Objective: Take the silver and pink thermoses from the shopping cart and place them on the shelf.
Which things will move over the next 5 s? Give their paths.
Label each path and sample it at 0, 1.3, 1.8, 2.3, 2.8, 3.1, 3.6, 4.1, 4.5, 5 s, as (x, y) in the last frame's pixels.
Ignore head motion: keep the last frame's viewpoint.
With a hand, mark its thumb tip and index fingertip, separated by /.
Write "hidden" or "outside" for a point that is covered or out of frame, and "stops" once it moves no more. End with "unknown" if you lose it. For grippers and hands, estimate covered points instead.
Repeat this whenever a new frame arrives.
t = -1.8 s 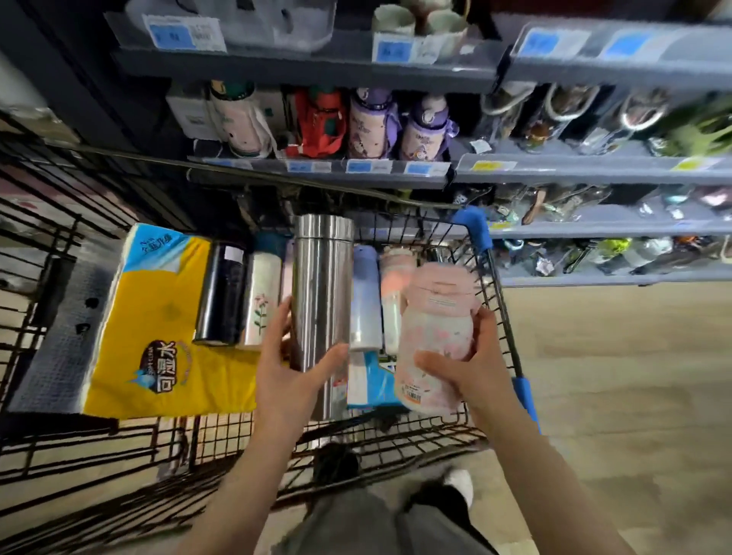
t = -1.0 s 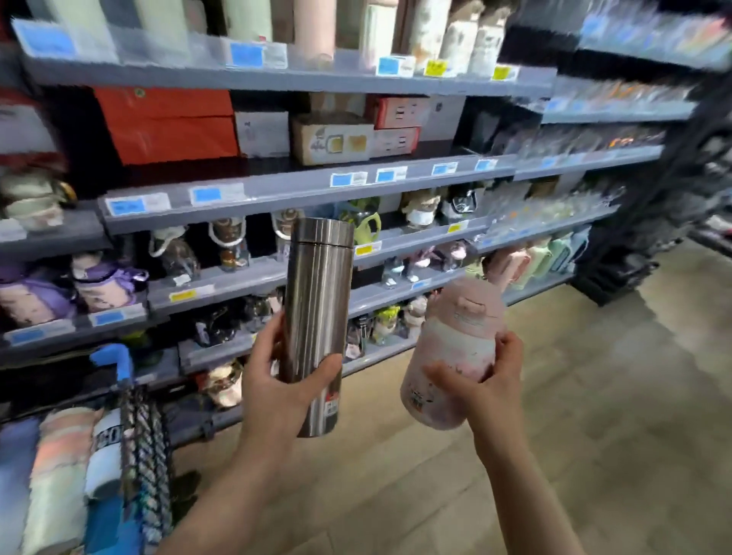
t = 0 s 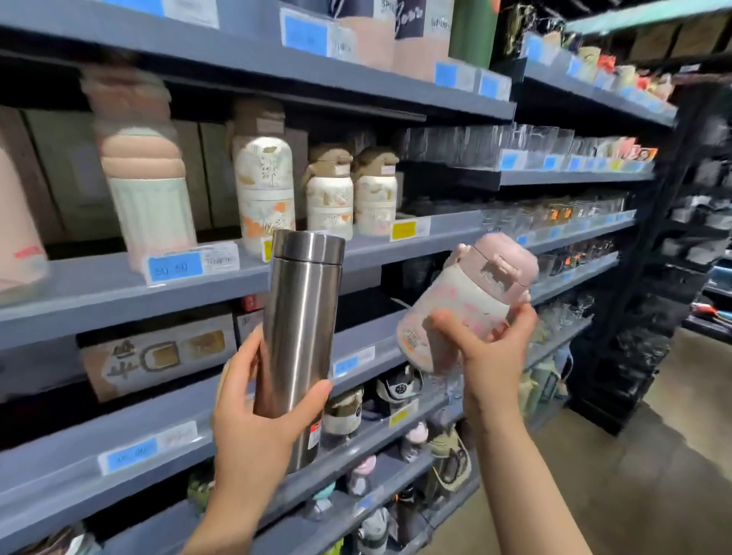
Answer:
silver steel thermos: (299, 346) (419, 216) (426, 222) (426, 246) (242, 397) outside outside outside outside outside
short pink patterned thermos: (467, 306) (437, 190) (440, 188) (476, 176) hidden hidden hidden hidden hidden hidden
left hand: (329, 386)/(273, 330) (429, 245)/(393, 212) (435, 249)/(398, 214) (441, 275)/(390, 243) (275, 469)/(193, 406) outside unknown
right hand: (428, 317)/(494, 287) (434, 205)/(434, 174) (437, 203)/(437, 171) (448, 220)/(448, 195) (221, 492)/(235, 371) outside unknown

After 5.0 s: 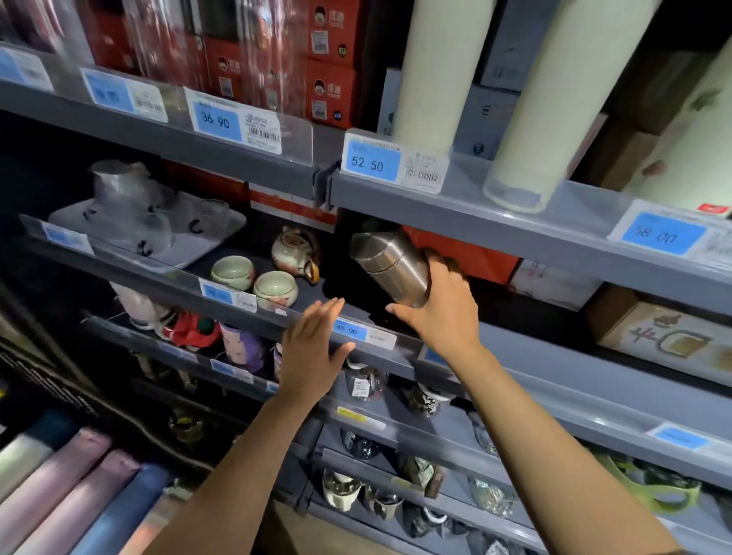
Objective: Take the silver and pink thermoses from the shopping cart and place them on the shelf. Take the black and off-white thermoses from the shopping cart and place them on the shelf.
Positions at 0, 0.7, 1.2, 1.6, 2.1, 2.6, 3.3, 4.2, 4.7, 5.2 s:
off-white thermos with teal lid: (25, 455) (25, 455) (25, 455) (25, 455) (25, 455) (25, 455) (25, 455) (25, 455) (8, 474) outside
left hand: (352, 341)/(339, 301) (349, 344)/(331, 307) (340, 345)/(330, 309) (326, 388)/(329, 370) outside outside outside outside outside outside
right hand: (386, 304)/(424, 250) (362, 269)/(404, 292) (363, 291)/(422, 275) (411, 370)/(427, 347) outside outside outside outside/(6, 474) outside/(31, 453) outside

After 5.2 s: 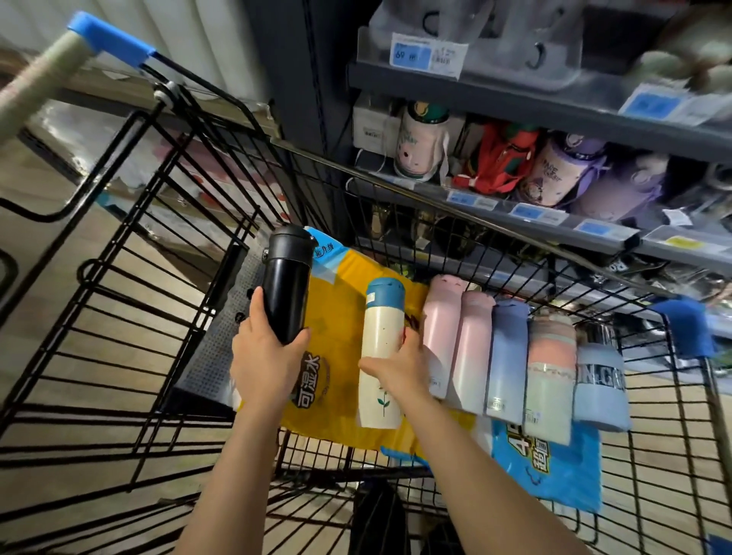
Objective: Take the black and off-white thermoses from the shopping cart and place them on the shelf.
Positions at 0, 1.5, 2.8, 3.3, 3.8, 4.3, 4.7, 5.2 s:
black thermos: (284, 292) outside outside outside outside outside outside outside
off-white thermos with teal lid: (382, 349) outside outside outside outside outside stops
left hand: (309, 327)/(255, 287) outside outside outside outside outside outside outside
right hand: (357, 364)/(396, 332) outside outside outside outside outside outside outside

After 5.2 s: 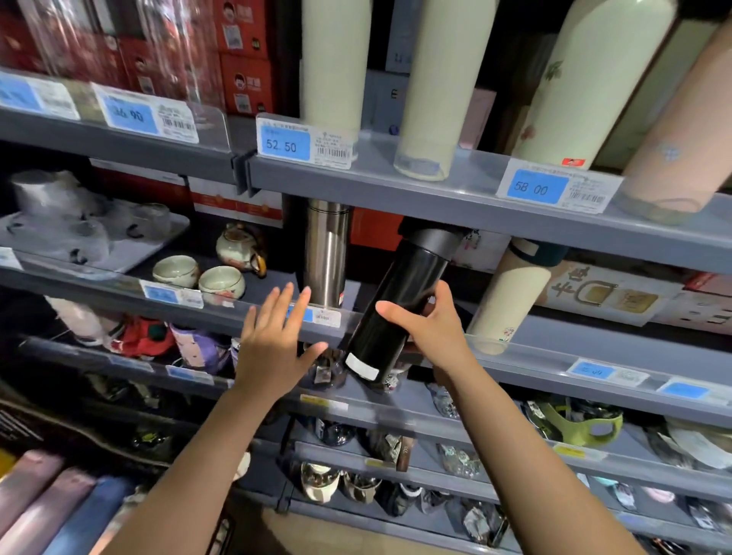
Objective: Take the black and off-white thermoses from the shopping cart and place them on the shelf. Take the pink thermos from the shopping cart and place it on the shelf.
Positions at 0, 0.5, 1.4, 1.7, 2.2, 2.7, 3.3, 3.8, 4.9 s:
black thermos: (400, 303) (393, 281) (410, 265) (419, 271) stops
pink and white gradient thermos: (23, 486) (23, 486) (23, 486) (23, 486) (23, 486) (23, 486) (23, 486) (23, 486) outside
pink and white gradient thermos: (48, 506) (48, 506) (48, 506) (48, 506) (48, 506) (48, 506) (48, 506) (48, 506) (53, 541)
left hand: (325, 338)/(301, 294) (325, 322)/(302, 303) (316, 342)/(302, 305) (316, 344)/(302, 304) (319, 333)/(305, 297) (258, 439)/(267, 415) outside outside outside
right hand: (377, 306)/(407, 284) (386, 272)/(408, 261) (382, 284)/(416, 268) (392, 283)/(429, 273) (381, 310)/(444, 276) (383, 461)/(397, 441) outside outside outside/(43, 528)

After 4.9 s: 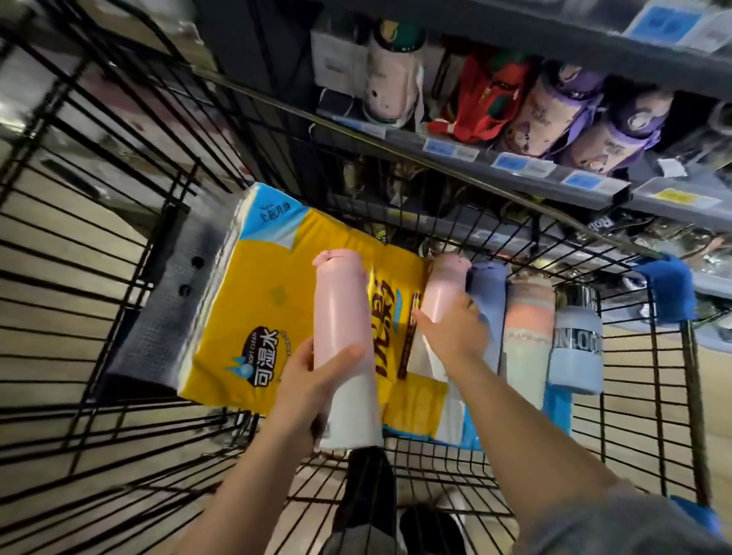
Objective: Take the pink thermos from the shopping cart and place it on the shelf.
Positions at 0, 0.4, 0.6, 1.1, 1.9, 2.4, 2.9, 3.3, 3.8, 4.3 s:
pink and white gradient thermos: (345, 347) (336, 338) (340, 336) (494, 381) outside outside outside outside outside outside
pink and white gradient thermos: (440, 309) (436, 312) (441, 318) (640, 388) outside outside outside outside outside outside
left hand: (367, 357)/(348, 335) (365, 353)/(325, 316) (370, 356)/(323, 312) (578, 450)/(489, 350) outside outside outside outside outside outside
right hand: (416, 307)/(462, 300) (416, 309)/(463, 294) (418, 320)/(465, 299) (626, 420)/(680, 362) outside outside outside outside outside outside

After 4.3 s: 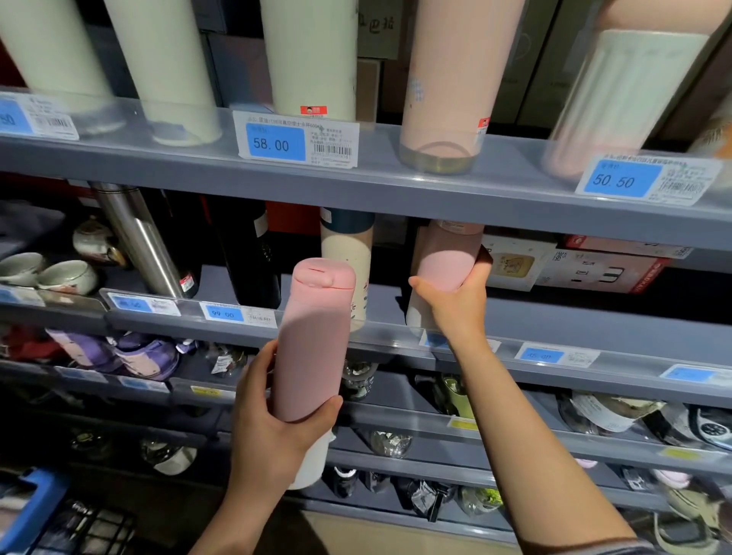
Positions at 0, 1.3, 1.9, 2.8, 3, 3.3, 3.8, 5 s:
pink and white gradient thermos: (311, 366) (530, 375) (573, 340) (516, 289) (501, 286) (506, 286) (520, 284) (520, 284)
left hand: (339, 408)/(289, 340) (546, 455)/(521, 353) (428, 369)/(411, 325) (402, 369)/(390, 326) (404, 369)/(391, 325) (396, 370)/(392, 321) (386, 385)/(391, 325) outside
right hand: (412, 277)/(461, 268) (525, 403)/(546, 367) (576, 332)/(583, 325) (498, 288)/(546, 272) (486, 288)/(528, 276) (488, 287)/(529, 275) (471, 367)/(540, 339) outside

